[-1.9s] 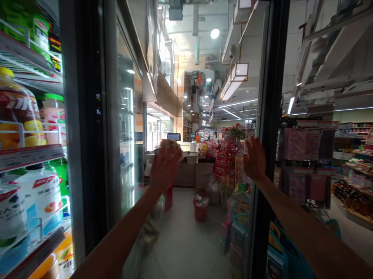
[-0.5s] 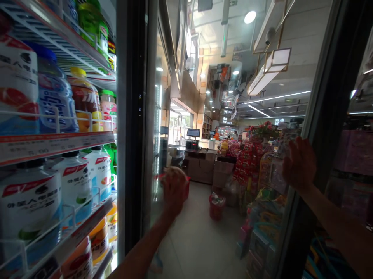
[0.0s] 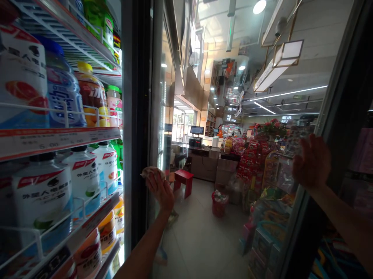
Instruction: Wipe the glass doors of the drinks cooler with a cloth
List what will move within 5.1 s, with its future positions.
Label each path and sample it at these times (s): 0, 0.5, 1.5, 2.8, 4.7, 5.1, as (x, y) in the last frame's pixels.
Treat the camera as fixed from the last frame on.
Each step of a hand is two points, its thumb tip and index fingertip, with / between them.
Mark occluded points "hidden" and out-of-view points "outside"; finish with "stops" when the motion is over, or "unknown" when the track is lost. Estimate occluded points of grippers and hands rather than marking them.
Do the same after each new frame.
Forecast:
crumpled beige cloth: (152, 176) (169, 145) (284, 168) (260, 179) (290, 219) (214, 196)
black-framed glass cooler door: (230, 139) (229, 140) (221, 128) (205, 132) (204, 139) (204, 138)
left hand: (168, 181)/(161, 172) (187, 158)/(185, 146) (216, 146)/(219, 130) stops
right hand: (295, 156)/(302, 139) (294, 156)/(302, 138) (273, 172)/(274, 159) (249, 185)/(255, 173) (275, 215)/(287, 203) (211, 205)/(209, 193)

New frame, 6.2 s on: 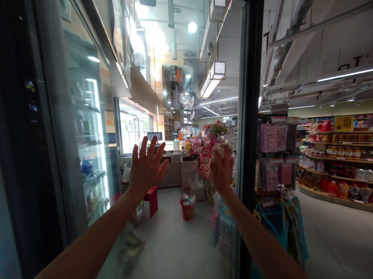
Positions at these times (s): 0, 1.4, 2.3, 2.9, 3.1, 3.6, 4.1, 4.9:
crumpled beige cloth: (222, 155) (166, 189) (217, 123) (194, 150) (196, 149) (163, 158) (193, 177) (89, 192)
black-framed glass cooler door: (154, 139) (163, 146) (165, 144) (166, 147) (167, 147) (173, 148) (177, 147) (177, 148)
left hand: (167, 161)/(165, 143) (157, 160)/(163, 144) (156, 161)/(162, 145) (156, 162)/(162, 146) (194, 168)/(198, 151) (165, 161)/(165, 156) (191, 188)/(196, 178) (112, 194)/(101, 182)
right hand: (211, 164)/(212, 151) (172, 199)/(160, 192) (208, 135)/(208, 120) (195, 162)/(187, 150) (197, 169)/(193, 153) (213, 156)/(216, 144) (205, 159)/(205, 148) (203, 159)/(203, 148)

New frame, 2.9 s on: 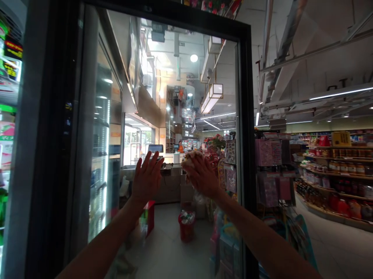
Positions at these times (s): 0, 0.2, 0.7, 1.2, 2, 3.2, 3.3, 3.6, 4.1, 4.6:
crumpled beige cloth: (192, 162) (194, 161) (165, 168) (191, 187) (100, 198) (132, 207) (134, 208) (121, 174) (156, 141) (160, 132)
black-framed glass cooler door: (168, 159) (169, 159) (174, 159) (177, 159) (177, 160) (173, 159) stops
left hand: (159, 172)/(165, 158) (192, 178)/(195, 163) (166, 171)/(166, 167) (189, 198)/(194, 188) (119, 201)/(111, 189) unknown
right hand: (193, 172)/(186, 162) (195, 179)/(191, 164) (209, 168)/(211, 157) (202, 170)/(202, 160) (200, 170)/(200, 160) (203, 172)/(201, 163) (204, 172)/(201, 162) (204, 172)/(203, 160) (204, 172)/(205, 158) (204, 172)/(205, 158)

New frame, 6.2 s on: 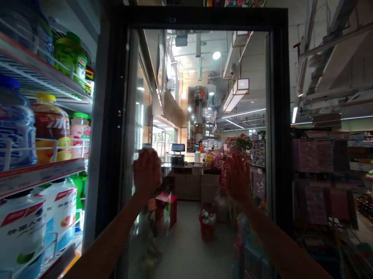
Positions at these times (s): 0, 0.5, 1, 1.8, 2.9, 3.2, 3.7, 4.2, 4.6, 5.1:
crumpled beige cloth: (147, 158) (179, 176) (204, 187) (168, 142) (156, 176) (161, 176) (200, 173) (211, 165) (211, 181) (183, 174)
left hand: (162, 168)/(159, 155) (181, 187)/(186, 176) (197, 193)/(207, 186) (180, 153)/(177, 141) (168, 185)/(164, 173) (171, 186)/(171, 174) (195, 182)/(204, 172) (205, 176)/(215, 167) (204, 186)/(213, 176) (183, 185)/(187, 173)

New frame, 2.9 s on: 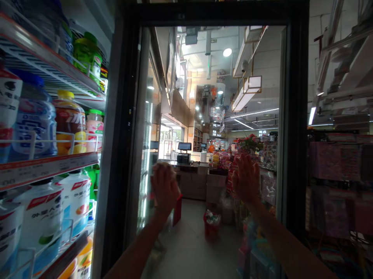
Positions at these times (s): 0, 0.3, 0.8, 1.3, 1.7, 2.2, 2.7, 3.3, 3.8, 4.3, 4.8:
crumpled beige cloth: (164, 173) (168, 173) (208, 172) (219, 164) (219, 181) (190, 172) (171, 157) (213, 167) (271, 170) (278, 154) (276, 175)
black-framed glass cooler door: (208, 157) (209, 158) (211, 157) (207, 157) (209, 157) (212, 158) (211, 158) (202, 157) (200, 157) (200, 155) (196, 154)
left hand: (175, 182)/(171, 170) (177, 184)/(178, 172) (202, 181)/(211, 171) (213, 176)/(223, 167) (211, 186)/(221, 176) (190, 183)/(194, 172) (178, 167)/(178, 154) (206, 172)/(208, 154) (201, 165)/(201, 150) stops
right hand: (235, 172)/(237, 157) (235, 172)/(237, 157) (236, 172)/(238, 157) (237, 173)/(240, 159) (239, 173)/(239, 159) (237, 173)/(237, 159) (237, 173)/(237, 159) (206, 171)/(210, 154) (262, 169)/(271, 155) (268, 153)/(280, 140) (258, 179)/(267, 165)

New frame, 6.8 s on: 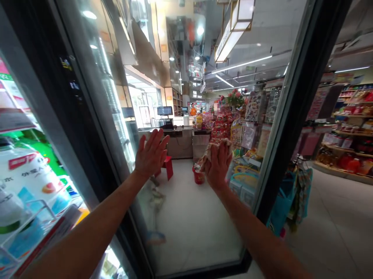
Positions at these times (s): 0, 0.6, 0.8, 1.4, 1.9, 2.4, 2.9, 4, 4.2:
crumpled beige cloth: (214, 153) (157, 200) (160, 217) (219, 163) (234, 131) (223, 122) (223, 123) (252, 91) (249, 93)
black-framed glass cooler door: (185, 120) (190, 120) (189, 121) (181, 116) (177, 113) (177, 112) (180, 112) (200, 108) (205, 114)
left hand: (165, 150)/(169, 135) (164, 151)/(168, 137) (164, 151)/(168, 136) (166, 149)/(169, 136) (166, 149)/(169, 136) (166, 150)/(169, 137) (165, 150)/(168, 137) (167, 151)/(171, 137) (172, 160)/(171, 147)
right hand: (203, 166)/(204, 153) (163, 208)/(152, 202) (163, 220)/(153, 218) (219, 170)/(214, 161) (225, 138)/(223, 126) (217, 131)/(214, 118) (217, 132)/(212, 119) (238, 101)/(244, 81) (237, 101)/(242, 81)

